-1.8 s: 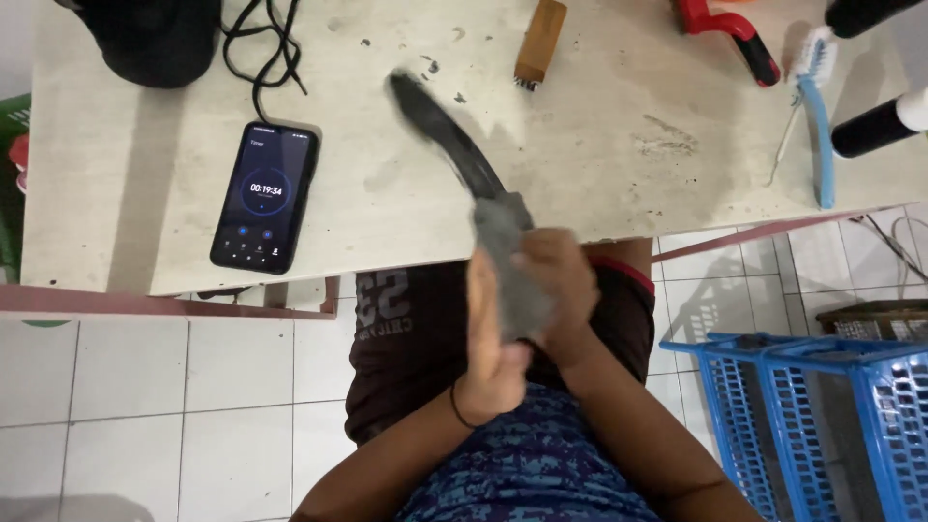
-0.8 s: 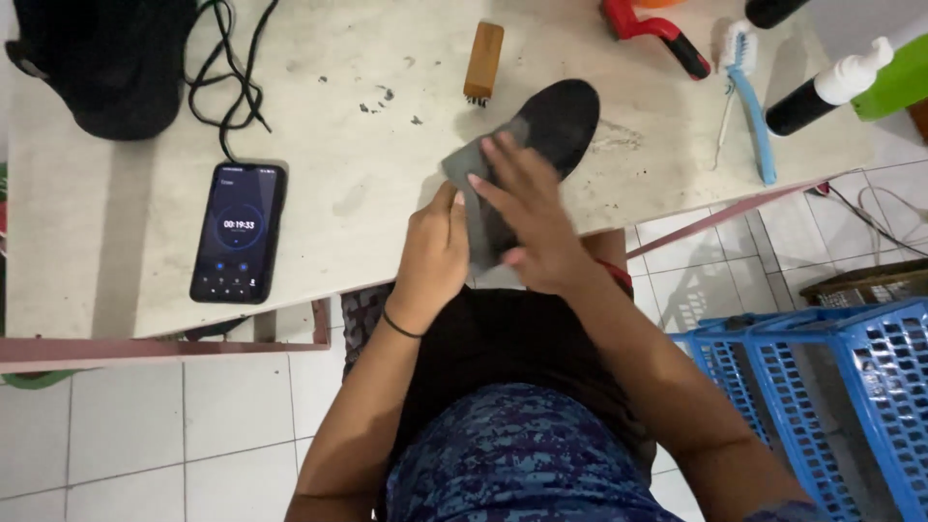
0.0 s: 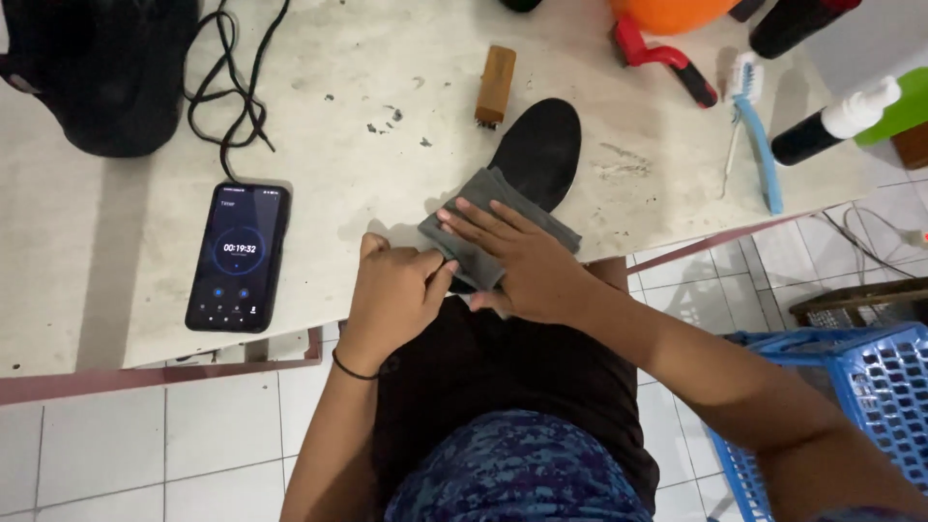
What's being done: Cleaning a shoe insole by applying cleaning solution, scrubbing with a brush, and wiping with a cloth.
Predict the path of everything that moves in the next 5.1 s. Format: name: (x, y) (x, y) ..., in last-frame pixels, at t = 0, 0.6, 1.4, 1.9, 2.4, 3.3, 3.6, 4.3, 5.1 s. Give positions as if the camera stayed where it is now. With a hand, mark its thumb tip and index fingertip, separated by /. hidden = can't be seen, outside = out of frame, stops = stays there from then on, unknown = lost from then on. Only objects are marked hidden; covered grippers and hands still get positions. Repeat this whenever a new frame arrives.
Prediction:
black shoe insole: (515, 196) (506, 197) (525, 193) (545, 215) (503, 220) (648, 242) (660, 260) (535, 247) (510, 269)
gray cloth: (493, 225) (527, 197) (490, 219) (532, 235) (738, 127) (605, 315) (702, 269) (529, 299) (558, 214)
left hand: (451, 264)/(433, 289) (451, 268)/(431, 290) (446, 267)/(430, 292) (461, 263)/(443, 291) (423, 264)/(391, 302) (562, 344)/(547, 371) (547, 371)/(517, 395) (452, 329)/(455, 348) (438, 334)/(444, 348)
right hand: (466, 322)/(444, 231) (500, 222)/(487, 191) (479, 287)/(439, 230) (493, 180)/(524, 182) (813, 126)/(744, 124) (627, 285)/(612, 287) (726, 243)/(707, 233) (514, 324)/(500, 303) (560, 249)/(534, 208)

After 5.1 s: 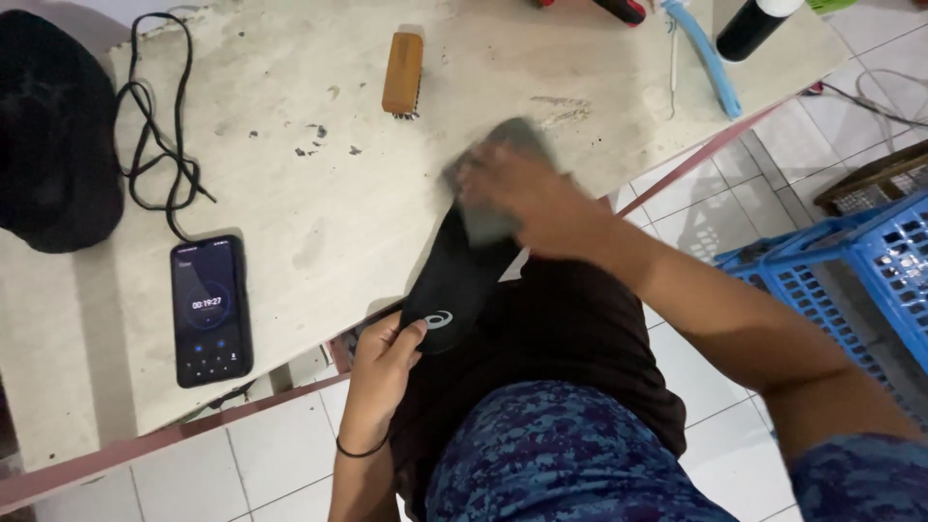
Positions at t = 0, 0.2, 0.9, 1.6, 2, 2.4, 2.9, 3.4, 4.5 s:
black shoe insole: (471, 246) (479, 229) (477, 231) (429, 198) (459, 201) (448, 206) (449, 203) (402, 171) (437, 193)
gray cloth: (496, 181) (516, 147) (566, 108) (598, 99) (380, 250) (505, 144) (492, 132) (547, 93) (472, 147)
left hand: (417, 327)/(426, 339) (416, 324)/(405, 349) (398, 304)/(388, 337) (313, 231)/(325, 218) (339, 238)/(348, 232) (340, 240)/(350, 231) (345, 241)/(349, 232) (294, 239)/(299, 222) (379, 249)/(363, 242)
right hand: (510, 215)/(469, 183) (539, 198)/(489, 170) (576, 126)/(553, 113) (593, 87)/(605, 58) (382, 268)/(370, 246) (494, 149)/(496, 140) (487, 146)/(492, 136) (544, 87)/(537, 74) (476, 141)/(483, 125)

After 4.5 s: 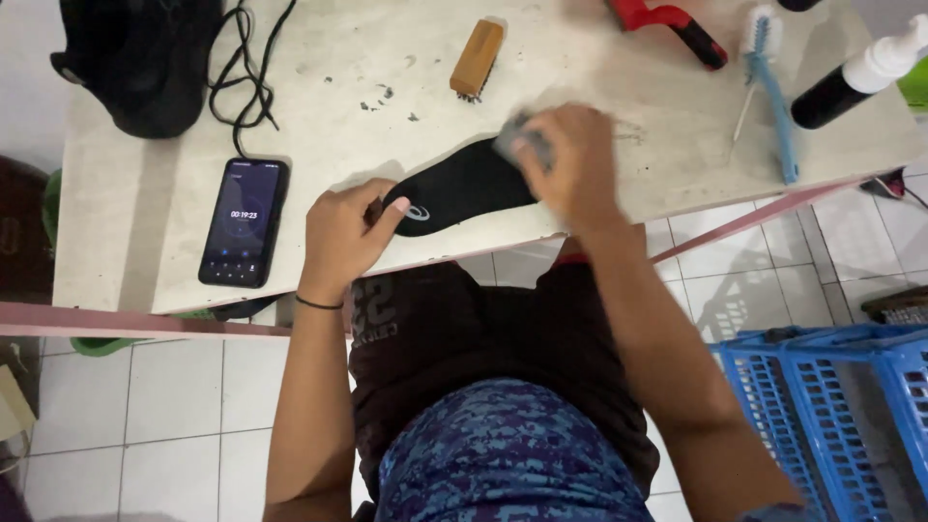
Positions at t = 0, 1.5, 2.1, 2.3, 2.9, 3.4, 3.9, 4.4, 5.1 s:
black shoe insole: (478, 180) (482, 167) (498, 167) (483, 176) (483, 176) (483, 176) (514, 171) (527, 163) (524, 160)
gray cloth: (522, 142) (462, 188) (561, 154) (589, 156) (599, 169) (595, 140) (522, 151) (443, 192) (450, 202)
left hand: (410, 210)/(398, 201) (422, 233)/(398, 180) (478, 192)/(439, 145) (628, 192)/(575, 162) (618, 164)/(595, 184) (432, 249)/(340, 152) (463, 232)/(419, 127) (461, 239)/(411, 128) (465, 245)/(422, 128)
right hand: (527, 138)/(538, 125) (451, 191)/(465, 187) (576, 126)/(568, 127) (620, 128)/(593, 141) (628, 117)/(600, 142) (595, 142)/(595, 134) (507, 176)/(510, 133) (454, 220)/(443, 204) (455, 221)/(454, 214)

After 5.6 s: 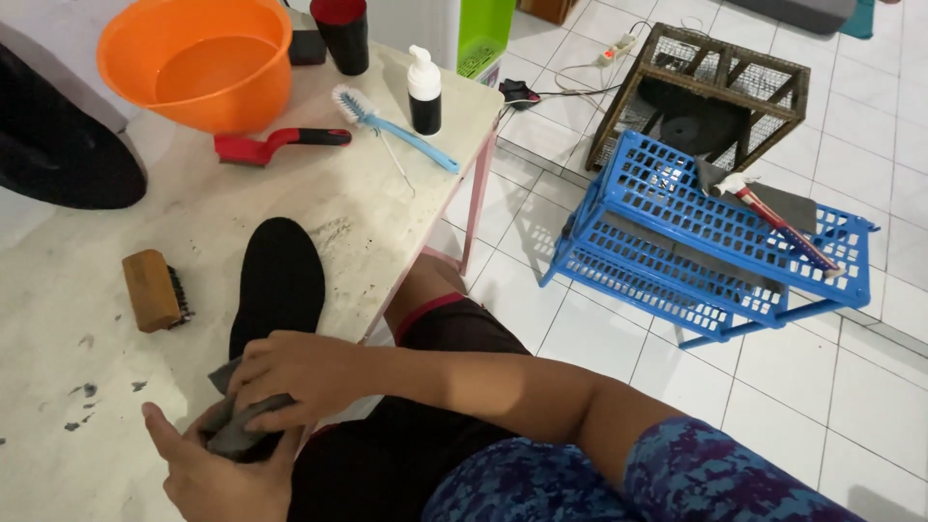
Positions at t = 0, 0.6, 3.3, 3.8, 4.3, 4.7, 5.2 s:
gray cloth: (241, 415) (254, 417) (256, 417) (252, 413) (246, 435) (268, 428) (261, 417)
right hand: (255, 434)/(247, 423) (260, 430)/(254, 423) (263, 430)/(247, 422) (257, 427)/(242, 419) (253, 443)/(223, 428) (260, 438)/(254, 433) (269, 428)/(240, 420)

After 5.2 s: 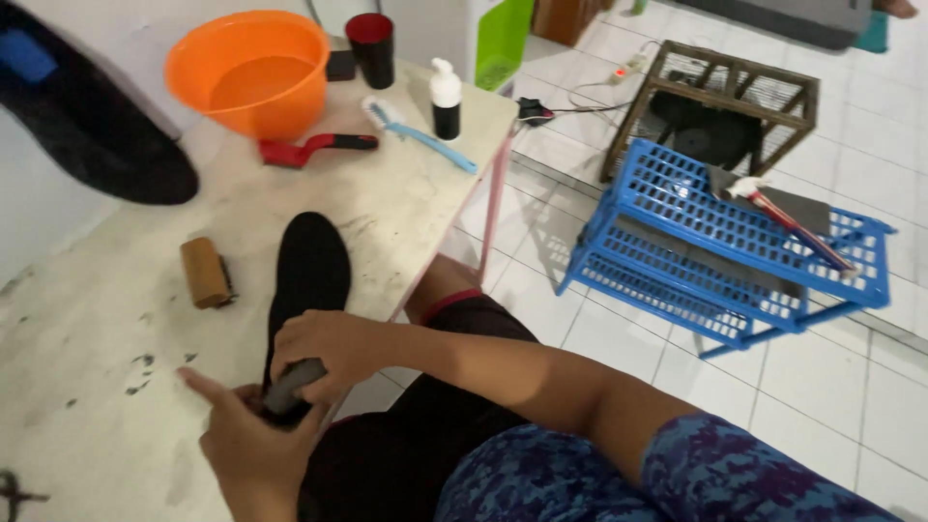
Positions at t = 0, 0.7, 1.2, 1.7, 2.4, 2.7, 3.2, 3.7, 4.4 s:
black shoe insole: (302, 307) (315, 290) (355, 231) (349, 242) (350, 244) (344, 240) (355, 251) (353, 240) (352, 252)
gray cloth: (293, 384) (316, 368) (370, 292) (367, 299) (347, 308) (363, 247) (355, 315) (357, 303) (372, 234)
left hand: (322, 390)/(173, 370) (342, 403)/(279, 298) (384, 343)/(337, 246) (382, 340)/(336, 258) (380, 351)/(335, 258) (387, 349)/(337, 261) (381, 356)/(334, 254) (372, 314)/(300, 246) (377, 316)/(306, 248)
right hand: (300, 394)/(275, 387) (317, 372)/(299, 366) (358, 303)/(340, 279) (352, 311)/(344, 298) (322, 320)/(332, 305) (355, 256)/(357, 241) (335, 328)/(329, 312) (340, 313)/(324, 298) (369, 240)/(358, 225)

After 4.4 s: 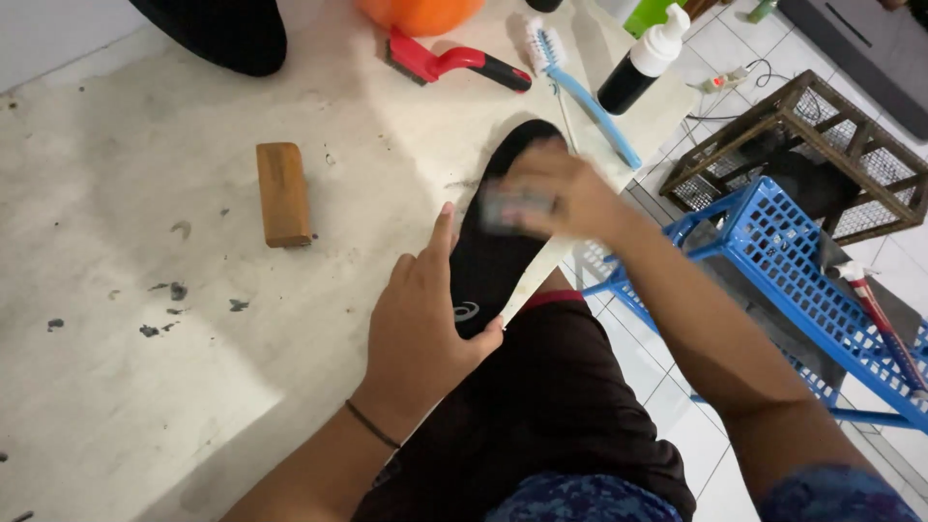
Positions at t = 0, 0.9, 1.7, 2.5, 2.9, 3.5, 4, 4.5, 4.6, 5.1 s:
black shoe insole: (500, 232) (500, 236) (508, 239) (513, 245) stops
gray cloth: (515, 209) (469, 138) (428, 129) stops
red brush with black grip: (460, 59) (460, 59) (549, 202) (571, 160) (586, 123) (532, 232) (540, 210) (573, 182) (622, 137) (607, 137)
left hand: (496, 319)/(448, 210) (494, 317)/(450, 216) (497, 328)/(487, 282) (482, 337)/(479, 299) (484, 348)/(474, 313) (490, 344)/(483, 305) (491, 340)/(488, 300) (490, 341)/(486, 302) (490, 341)/(484, 305) (489, 337)/(471, 315)
right hand: (508, 216)/(497, 190) (511, 136)/(457, 71) (565, 183)/(555, 187) (578, 160)/(576, 150) (582, 126)/(594, 107) (524, 237)/(528, 222) (536, 207)/(536, 205) (576, 174)/(584, 170) (612, 139)/(640, 131) (602, 129)/(622, 127)

